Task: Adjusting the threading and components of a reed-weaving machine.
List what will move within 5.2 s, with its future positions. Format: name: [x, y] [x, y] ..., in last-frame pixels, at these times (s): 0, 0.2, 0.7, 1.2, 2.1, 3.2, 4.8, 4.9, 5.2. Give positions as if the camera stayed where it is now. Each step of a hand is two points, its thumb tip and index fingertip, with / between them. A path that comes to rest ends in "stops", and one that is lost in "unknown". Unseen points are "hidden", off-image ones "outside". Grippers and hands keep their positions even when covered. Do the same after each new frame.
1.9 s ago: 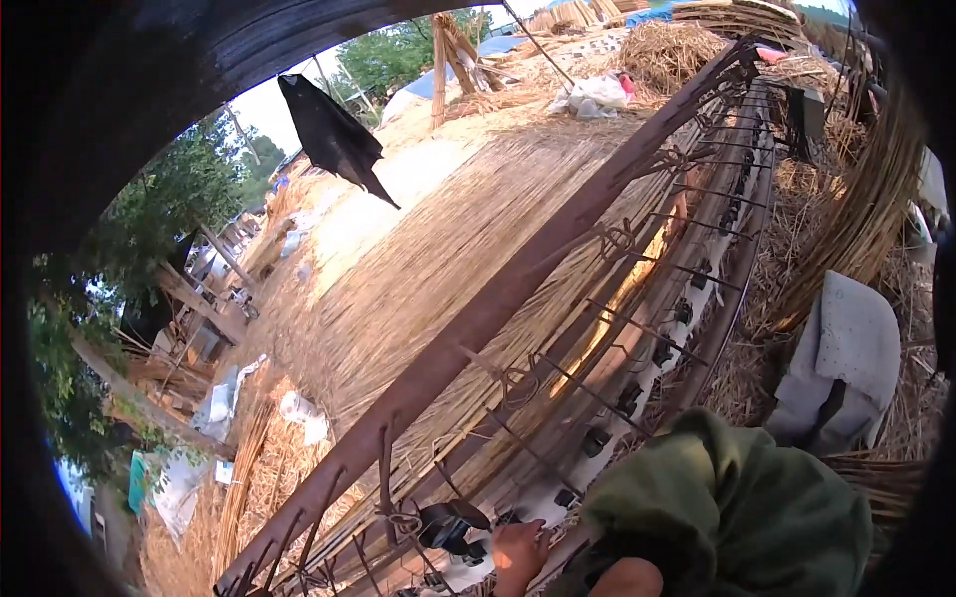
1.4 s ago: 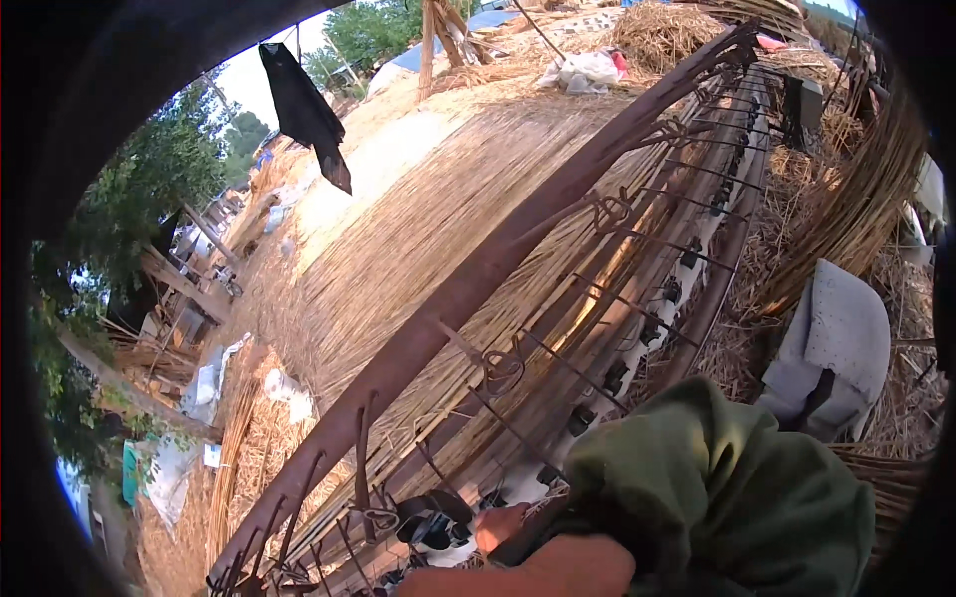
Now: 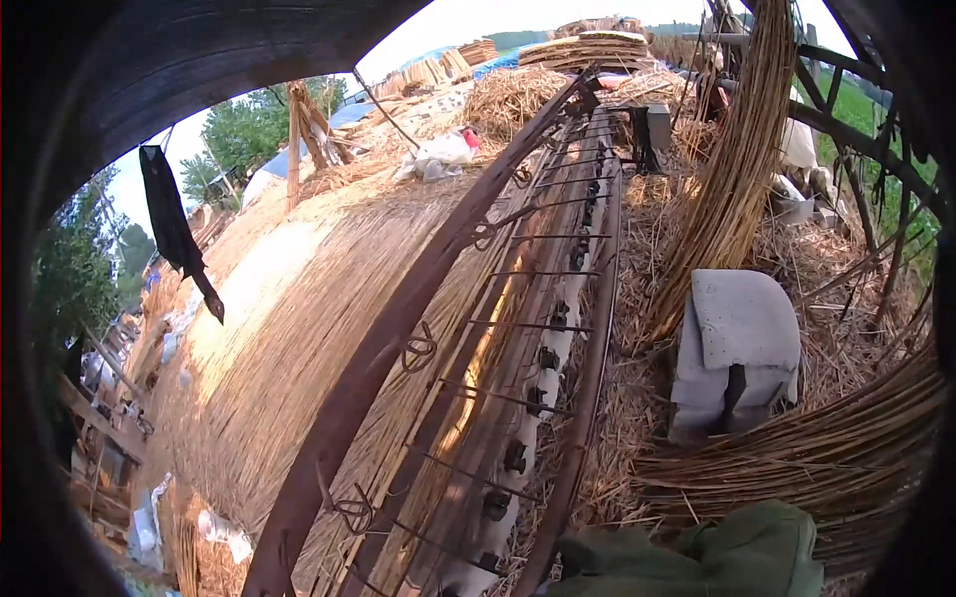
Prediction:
left hand: outside outside outside outside outside outside/[484, 594] outside outside outside

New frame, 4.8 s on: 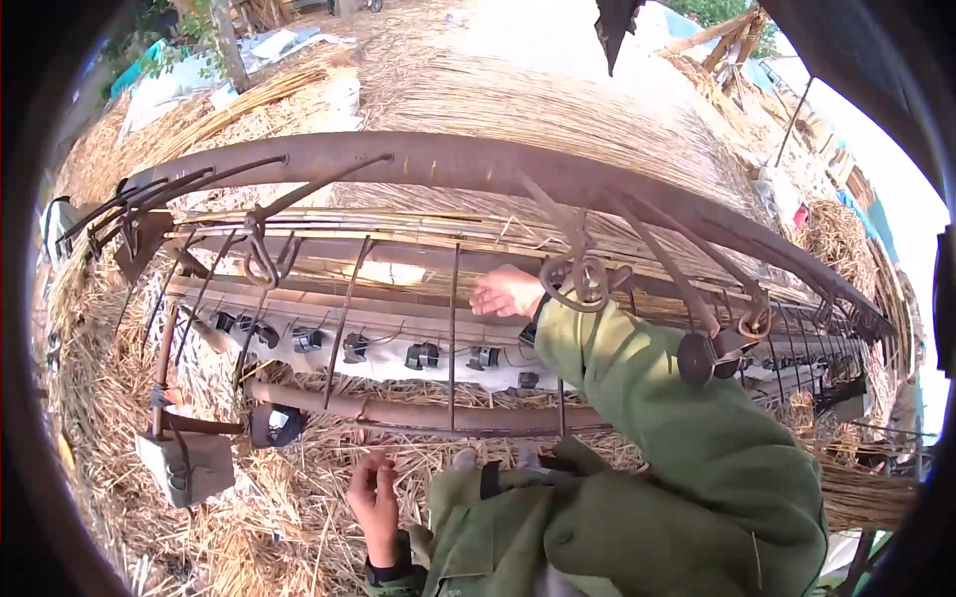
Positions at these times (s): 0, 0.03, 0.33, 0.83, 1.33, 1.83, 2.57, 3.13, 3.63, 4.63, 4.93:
dark thread spool in metal bracket: [482, 358] [482, 358] [535, 399] [568, 458] [583, 423] [487, 304] [559, 382] [664, 407] [686, 432] [473, 309] [554, 349]
left hand: [387, 463]/[385, 452] [385, 470]/[384, 459] [378, 441]/[378, 430] [524, 414]/[532, 403] [547, 436]/[556, 403] [452, 298]/[454, 292] [495, 351]/[502, 357] [479, 229]/[485, 231] [480, 252]/[485, 249] [526, 369]/[523, 344] [482, 326]/[493, 333]
right hand: [479, 283]/[478, 290] [477, 294]/[475, 306] [510, 366]/[505, 379] [549, 408]/[526, 434] [593, 427]/[575, 405] [532, 283]/[507, 292] [559, 313]/[547, 343] [669, 406]/[659, 398] [715, 402]/[694, 403] [506, 288]/[480, 290] [570, 304]/[547, 314]

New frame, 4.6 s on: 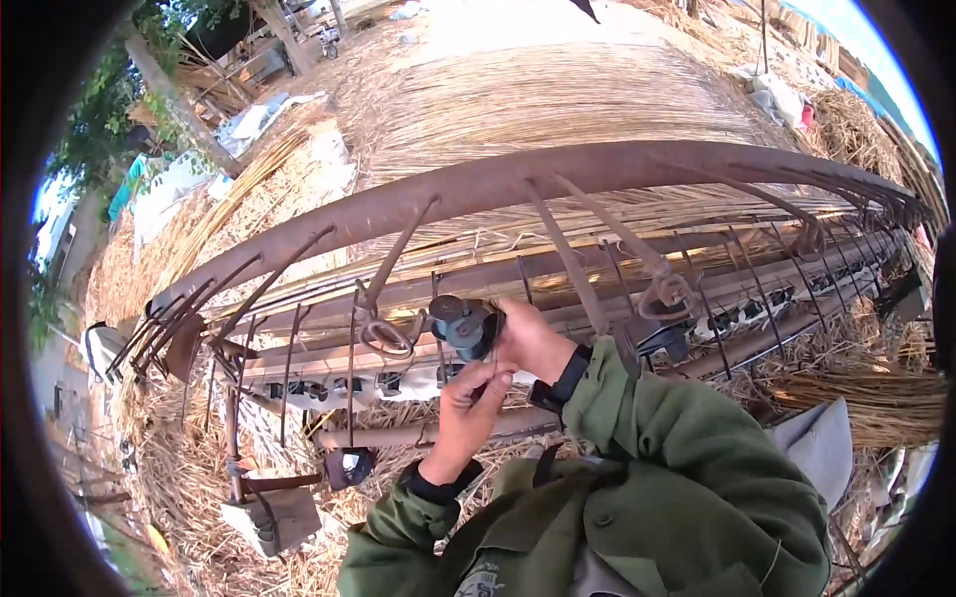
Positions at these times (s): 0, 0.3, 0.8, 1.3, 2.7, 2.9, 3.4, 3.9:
dark thread spool in metal bracket: [466, 325] [534, 349] [485, 426] [391, 558] [296, 467] [384, 398] [454, 374] [450, 374]
left hand: [507, 378]/[504, 353] [470, 342]/[483, 346] [493, 285]/[507, 295] [521, 450]/[526, 435] [461, 403]/[433, 334] [425, 365]/[426, 323] [445, 337]/[445, 337] [434, 432]/[430, 422]
right hand: [492, 298]/[467, 307] [544, 301]/[521, 319] [567, 575]/[531, 561] [473, 466]/[382, 420] [480, 363]/[459, 318] [507, 348]/[499, 318] [516, 410]/[519, 403] [504, 405]/[506, 397]

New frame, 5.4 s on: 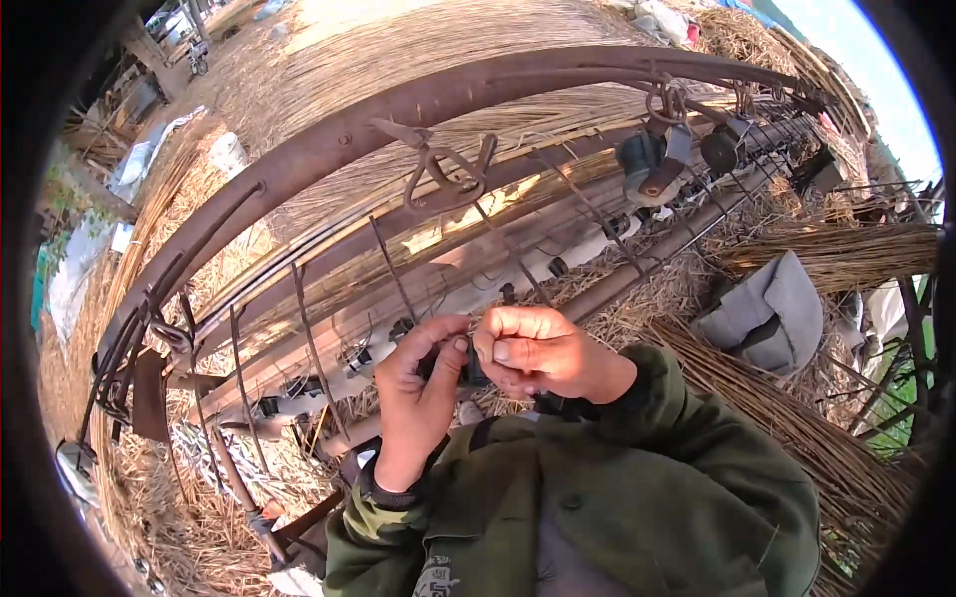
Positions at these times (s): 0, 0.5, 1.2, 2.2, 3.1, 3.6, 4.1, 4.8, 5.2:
dark thread spool in metal bracket: [453, 363] [491, 343] [437, 304] [527, 374] [492, 346] [411, 273] [522, 300] [531, 373] [628, 335]
left hand: [458, 344]/[462, 324] [502, 323]/[507, 303] [489, 315]/[501, 302] [519, 326]/[502, 276] [430, 234]/[433, 179] [381, 291]/[387, 283] [475, 315]/[481, 304] [414, 255]/[441, 242] [397, 180]/[403, 187]
right hand: [498, 350]/[493, 359] [516, 313]/[519, 321] [504, 319]/[509, 320] [526, 360]/[491, 342] [476, 338]/[442, 326] [420, 239]/[408, 254] [516, 291]/[480, 293] [553, 353]/[520, 379] [685, 269]/[618, 282]

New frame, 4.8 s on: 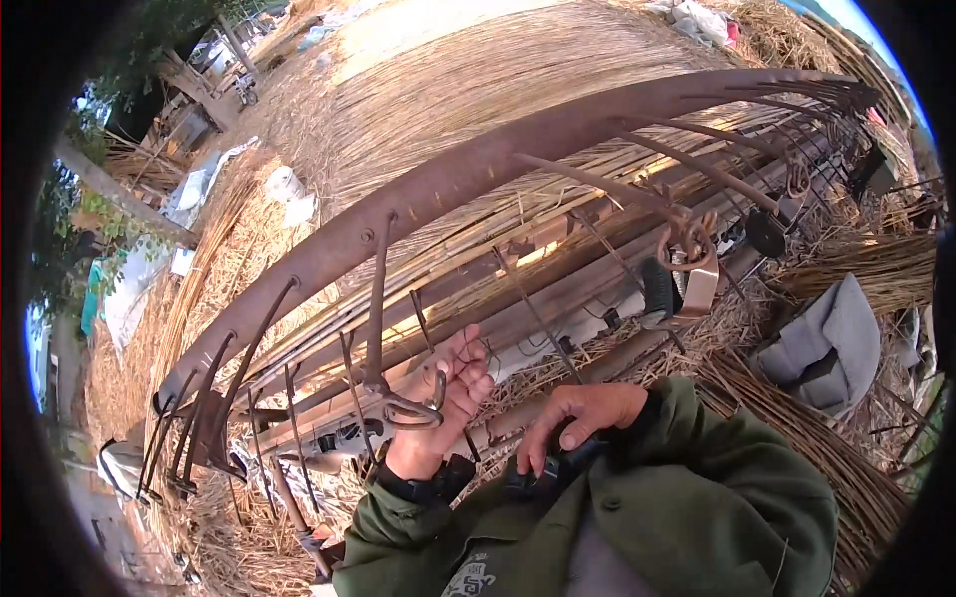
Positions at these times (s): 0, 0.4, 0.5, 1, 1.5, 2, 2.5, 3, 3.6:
dark thread spool in metal bracket: [547, 469] [649, 435] [659, 436] [671, 499] [626, 427] [565, 438] [533, 439] [475, 321] [495, 325]
left hand: [439, 362]/[473, 332] [440, 244]/[447, 250] [458, 268]/[455, 267] [439, 277]/[439, 263] [454, 310]/[456, 339] [400, 340]/[445, 323] [363, 321]/[423, 271] [478, 360]/[476, 345] [448, 332]/[455, 335]
right hand: [567, 456]/[539, 469] [722, 360]/[645, 383] [739, 374]/[666, 399] [785, 474]/[713, 481] [663, 459]/[638, 441] [582, 462]/[562, 450] [527, 422]/[501, 407] [488, 301]/[475, 292] [508, 288]/[470, 318]

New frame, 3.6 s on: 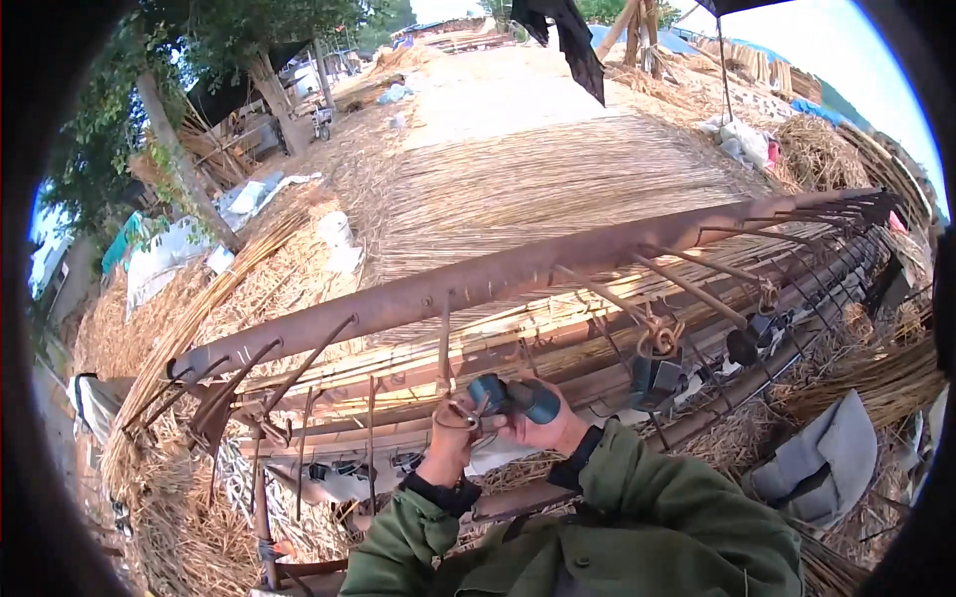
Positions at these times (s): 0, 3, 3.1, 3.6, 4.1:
dark thread spool in metal bracket: [511, 398] [489, 453] [479, 443] [528, 447] [496, 438]
left hand: [468, 396]/[474, 400] [502, 483]/[472, 423] [498, 474]/[476, 423] [434, 397]/[403, 388] [434, 490]/[423, 471]
right hand: [528, 370]/[491, 388] [499, 425]/[500, 401] [497, 420]/[500, 396] [554, 457]/[549, 438] [482, 487]/[478, 486]

